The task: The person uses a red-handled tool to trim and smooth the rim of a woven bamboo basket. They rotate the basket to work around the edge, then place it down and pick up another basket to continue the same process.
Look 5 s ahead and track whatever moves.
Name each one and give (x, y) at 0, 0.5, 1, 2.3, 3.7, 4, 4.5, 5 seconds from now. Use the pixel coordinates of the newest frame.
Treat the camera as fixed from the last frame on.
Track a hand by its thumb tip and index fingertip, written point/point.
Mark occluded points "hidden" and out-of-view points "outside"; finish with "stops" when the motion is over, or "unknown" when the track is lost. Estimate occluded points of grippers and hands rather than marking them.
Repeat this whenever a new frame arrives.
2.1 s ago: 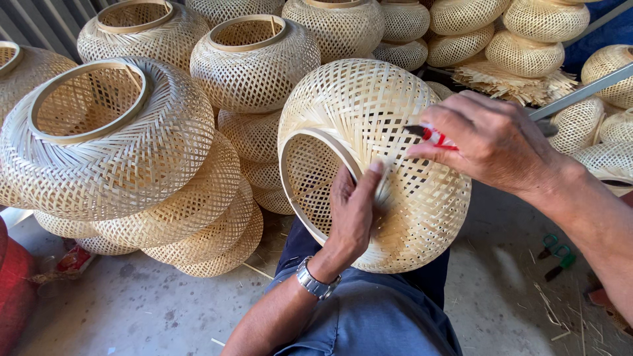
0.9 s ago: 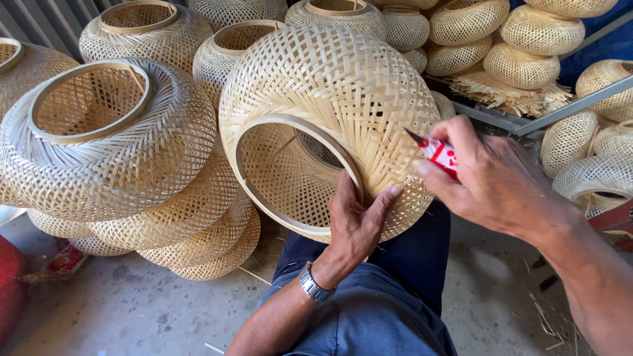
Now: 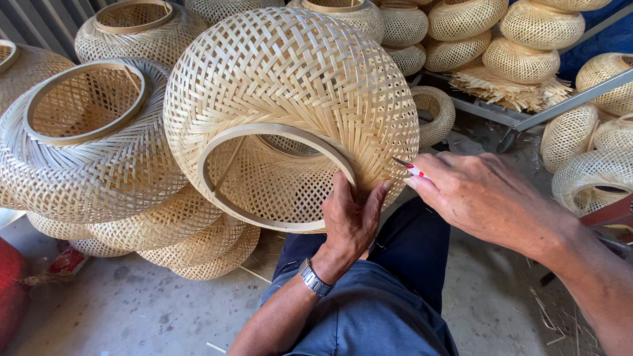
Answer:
round woven bamboo basket: (291, 121) (277, 117) (275, 115) (352, 146) (363, 132) (371, 118) (384, 103) (380, 113)
knife with red and white wrapped handle: (417, 172) (413, 171) (410, 173) (464, 149) (431, 192) (430, 181) (480, 184) (449, 175)
left hand: (387, 185)/(357, 183) (384, 187)/(356, 183) (385, 187)/(358, 183) (408, 203)/(388, 178) (369, 139)/(367, 133) (375, 128)/(375, 123) (374, 111)/(376, 110) (377, 109)/(380, 107)
right hand: (412, 188)/(421, 171) (410, 186)/(422, 174) (409, 190)/(418, 177) (436, 164)/(439, 121) (410, 194)/(415, 144) (410, 185)/(416, 138) (458, 178)/(466, 157) (421, 173)/(436, 135)

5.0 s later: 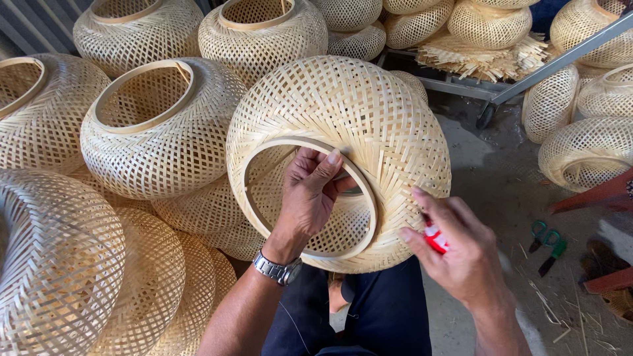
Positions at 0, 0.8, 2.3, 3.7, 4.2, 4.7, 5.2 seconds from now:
round woven bamboo basket: (338, 160) (302, 167) (338, 179) (332, 187) (328, 185) (319, 182) (330, 182)
knife with red and white wrapped handle: (436, 238) (446, 205) (458, 223) (427, 199) (449, 207) (418, 188) (442, 200)
left hand: (334, 155)/(337, 151) (366, 199)/(362, 193) (298, 184)/(303, 182) (302, 204)/(309, 198) (281, 181)/(290, 175) (331, 197)/(338, 186) (334, 201)/(335, 190)
right hand: (401, 233)/(413, 187) (405, 205)/(434, 153) (419, 231)/(453, 176) (381, 208)/(424, 155) (410, 197)/(439, 150) (374, 207)/(412, 142) (393, 205)/(437, 149)

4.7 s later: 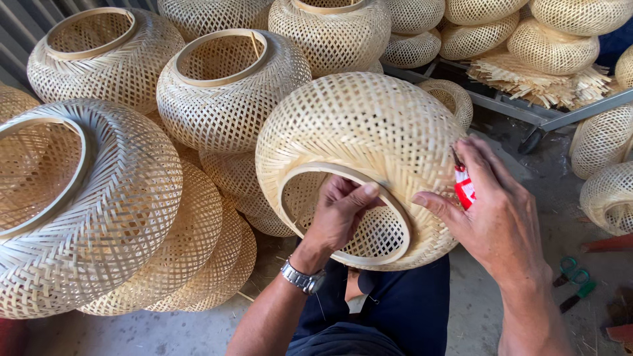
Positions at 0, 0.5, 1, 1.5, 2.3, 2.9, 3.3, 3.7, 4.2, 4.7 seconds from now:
round woven bamboo basket: (364, 170) (375, 171) (374, 167) (375, 169) stops
knife with red and white wrapped handle: (464, 188) (485, 203) (446, 195) (445, 193) (443, 190) (456, 173) (453, 177) (450, 181) (453, 170) (485, 128)
left hand: (372, 186)/(380, 177) (375, 190)/(377, 180) (403, 185)/(404, 178) (408, 189)/(412, 184) stops
right hand: (416, 199)/(464, 143) (434, 202)/(487, 153) (442, 210)/(450, 148) (430, 205)/(423, 158) (443, 208)/(428, 145) (440, 191)/(413, 158) (484, 126)/(484, 91) (453, 196)/(428, 143) (455, 200)/(415, 161) (470, 158)/(447, 123)

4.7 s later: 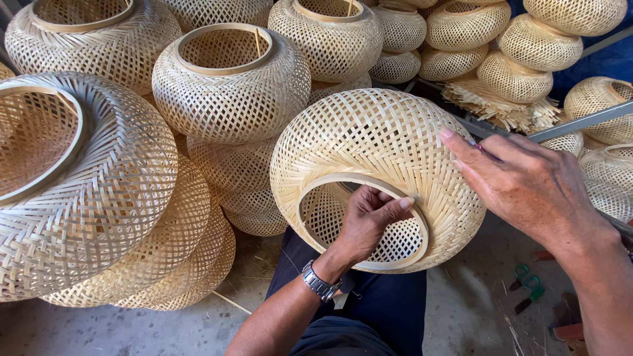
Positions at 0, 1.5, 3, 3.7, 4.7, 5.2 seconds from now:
round woven bamboo basket: (378, 178) (391, 161) (388, 168) (378, 170) (354, 165) (352, 166)
knife with red and white wrapped handle: (481, 149) (479, 229) (445, 248) (450, 247) (431, 205) (407, 188)
left hand: (405, 202)/(406, 195) (402, 175)/(400, 169) (387, 180)/(387, 171) (389, 181)/(390, 176) (413, 218)/(412, 208) (408, 222)/(405, 214)
right hand: (464, 174)/(448, 141) (451, 241)/(454, 186) (420, 258)/(436, 187) (424, 256)/(432, 191) (408, 218)/(417, 160) (399, 200)/(411, 140)

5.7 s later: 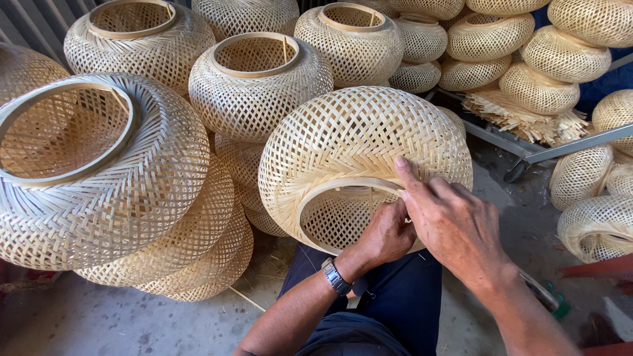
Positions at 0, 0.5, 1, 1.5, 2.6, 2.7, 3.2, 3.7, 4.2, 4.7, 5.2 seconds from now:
round woven bamboo basket: (365, 172) (365, 171) (354, 172) (364, 174) (334, 168) (333, 168) (327, 172) (323, 179) (325, 178) (338, 177) (349, 182)
knife with red and white wrapped handle: (419, 189) (421, 185) (458, 172) (495, 175) (423, 178) (422, 179) (411, 179) (403, 176) (411, 171) (431, 189) (452, 177)
left hand: (416, 225)/(416, 217) (416, 223)/(415, 214) (418, 223)/(412, 223) (378, 170)/(383, 161) (404, 183)/(406, 191) (404, 183)/(406, 191) (399, 182)/(404, 189) (395, 180)/(398, 180) (402, 188)/(402, 190) (382, 191)/(383, 172) (387, 177)/(383, 164)
right hand: (403, 202)/(400, 159) (405, 203)/(394, 167) (450, 182)/(463, 140) (468, 177)/(481, 149) (425, 189)/(427, 177) (423, 190)/(425, 177) (412, 192)/(416, 173) (402, 183)/(409, 167) (414, 178)/(417, 178) (428, 194)/(423, 184) (450, 186)/(450, 163)

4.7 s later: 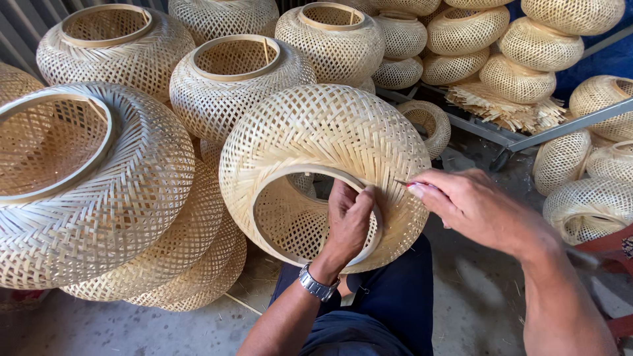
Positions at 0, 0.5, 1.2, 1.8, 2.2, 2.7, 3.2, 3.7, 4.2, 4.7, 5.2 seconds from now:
round woven bamboo basket: (324, 178) (335, 183) (342, 157) (357, 135) (436, 161) (445, 149) (411, 172) (404, 189) (382, 191) (384, 181) (375, 170)
knife with red and white wrapped handle: (417, 186) (437, 173) (464, 228) (433, 264) (411, 284) (431, 270) (468, 263) (469, 270) (466, 261) (476, 248) (467, 251)
left hand: (369, 190)/(369, 170) (373, 177)/(368, 163) (397, 186)/(390, 167) (419, 200)/(403, 182) (405, 187)/(404, 191) (358, 157)/(376, 159) (346, 169)/(366, 165) (312, 180)/(334, 174) (316, 181)/(338, 174) (315, 185)/(337, 178) (311, 186)/(335, 177)
right hand: (414, 191)/(408, 182) (435, 183)/(434, 159) (463, 197)/(450, 198) (440, 235)/(417, 238) (427, 241)/(408, 249) (462, 232)/(446, 229) (498, 259)/(470, 234) (485, 251)/(469, 236) (474, 246)/(465, 232) (481, 230)/(469, 221) (484, 229)/(465, 211)

